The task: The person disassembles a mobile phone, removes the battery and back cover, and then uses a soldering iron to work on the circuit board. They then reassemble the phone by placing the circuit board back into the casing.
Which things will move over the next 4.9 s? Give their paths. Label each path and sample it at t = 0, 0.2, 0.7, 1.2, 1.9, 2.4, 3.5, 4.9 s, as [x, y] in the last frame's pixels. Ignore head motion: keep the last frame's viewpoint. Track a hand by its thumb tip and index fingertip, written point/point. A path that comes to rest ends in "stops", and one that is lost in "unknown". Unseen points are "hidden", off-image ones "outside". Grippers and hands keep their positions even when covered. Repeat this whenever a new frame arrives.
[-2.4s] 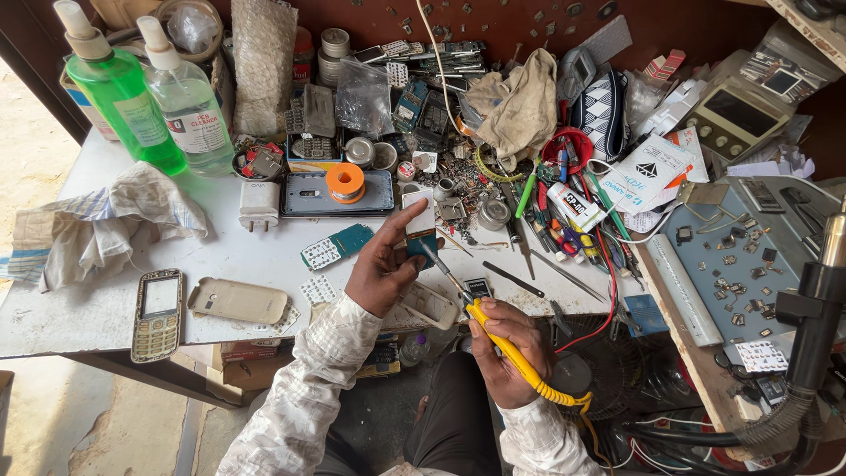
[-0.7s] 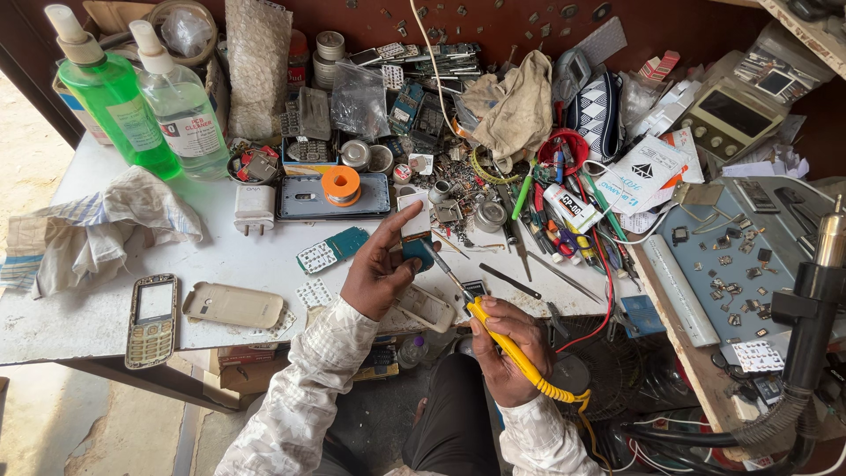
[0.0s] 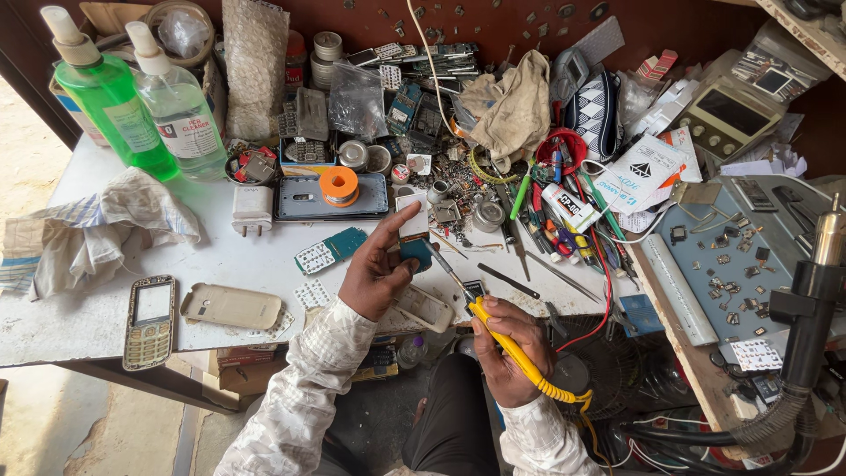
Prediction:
yellow soldering iron: [497, 331] [497, 331] [497, 332] [493, 334] [497, 333] [502, 337] [520, 347] [492, 335]
right hand: [477, 328]/[495, 319] [476, 328]/[494, 319] [477, 329]/[495, 320] [472, 331]/[491, 322] [476, 330]/[494, 320] [483, 329]/[503, 321] [499, 338]/[523, 332] [470, 328]/[491, 320]

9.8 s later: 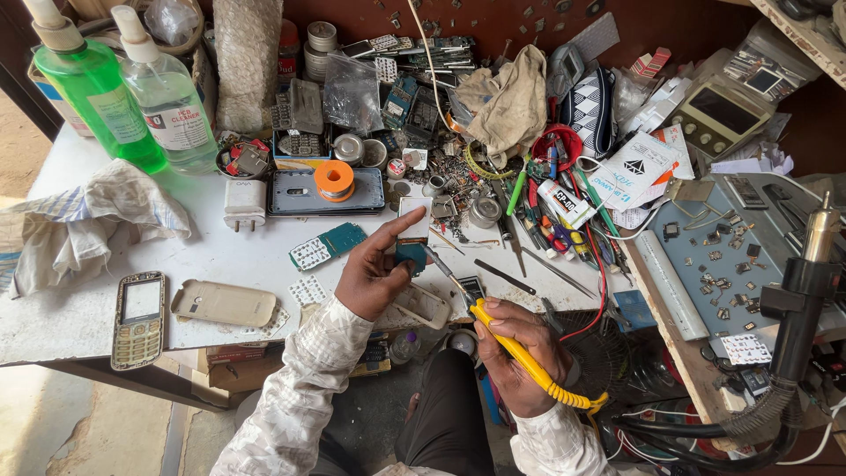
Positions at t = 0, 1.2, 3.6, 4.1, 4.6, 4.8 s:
yellow soldering iron: [500, 335] [517, 331] outside outside hidden hidden
teal circuit board with screen: [411, 247] [409, 240] hidden hidden [454, 354] [441, 346]
right hand: [480, 330]/[498, 322] [495, 327]/[519, 320] outside outside [717, 400]/[772, 401] [466, 408]/[490, 373]

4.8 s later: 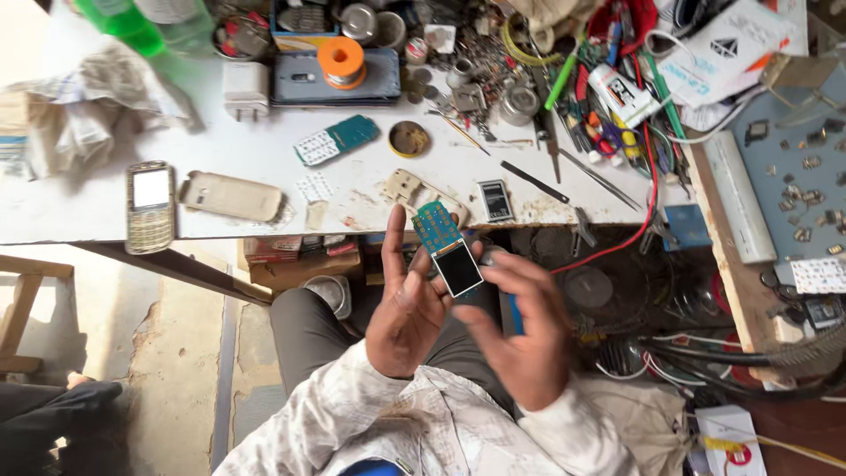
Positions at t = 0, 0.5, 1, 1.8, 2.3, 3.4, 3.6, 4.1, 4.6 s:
teal circuit board with screen: [448, 249] [422, 249] [422, 302] [438, 255] [494, 250] [468, 259] [469, 269] [439, 266] [432, 280]
beige phone inner frame: [424, 197] [424, 197] [424, 197] [424, 197] [424, 196] [406, 249] [404, 266] [414, 283] [416, 278]
left hand: [410, 280]/[398, 209] [386, 296]/[370, 228] [403, 312]/[428, 271] [414, 266]/[424, 246] [383, 197]/[411, 141] [359, 258]/[379, 227] [383, 277]/[388, 239] [383, 266]/[385, 227] [393, 270]/[400, 228]
right hand: [472, 313]/[501, 280] [435, 291]/[446, 259] [454, 305]/[424, 254] [429, 279]/[446, 239] [497, 262]/[510, 228] [490, 264]/[474, 230] [483, 276]/[473, 243] [429, 288]/[441, 252] [422, 302]/[435, 262]

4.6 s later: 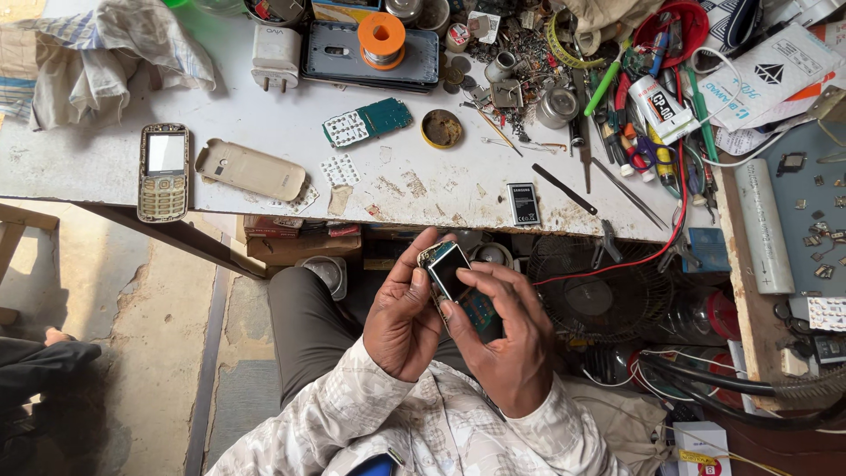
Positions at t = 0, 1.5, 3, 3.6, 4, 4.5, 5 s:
teal circuit board with screen: [461, 287] [439, 274] [407, 303] [399, 328] hidden hidden hidden
beige phone inner frame: [439, 280] [438, 277] [391, 287] [387, 313] [393, 327] [403, 335] [402, 339]
thin black blade tool: [564, 189] [564, 189] [561, 226] [507, 273] [471, 305] [426, 345] [426, 346]
left hand: [421, 273]/[430, 229] [425, 267]/[408, 215] [380, 309]/[374, 276] [376, 337]/[367, 310] [386, 352]/[375, 329] [396, 366]/[389, 345] [395, 367]/[391, 344]
right hand: [451, 309]/[469, 271] [475, 310]/[474, 284] [551, 245]/[555, 223] [510, 467]/[508, 465] [479, 382]/[475, 375] [446, 356]/[423, 342] [454, 359]/[428, 344]

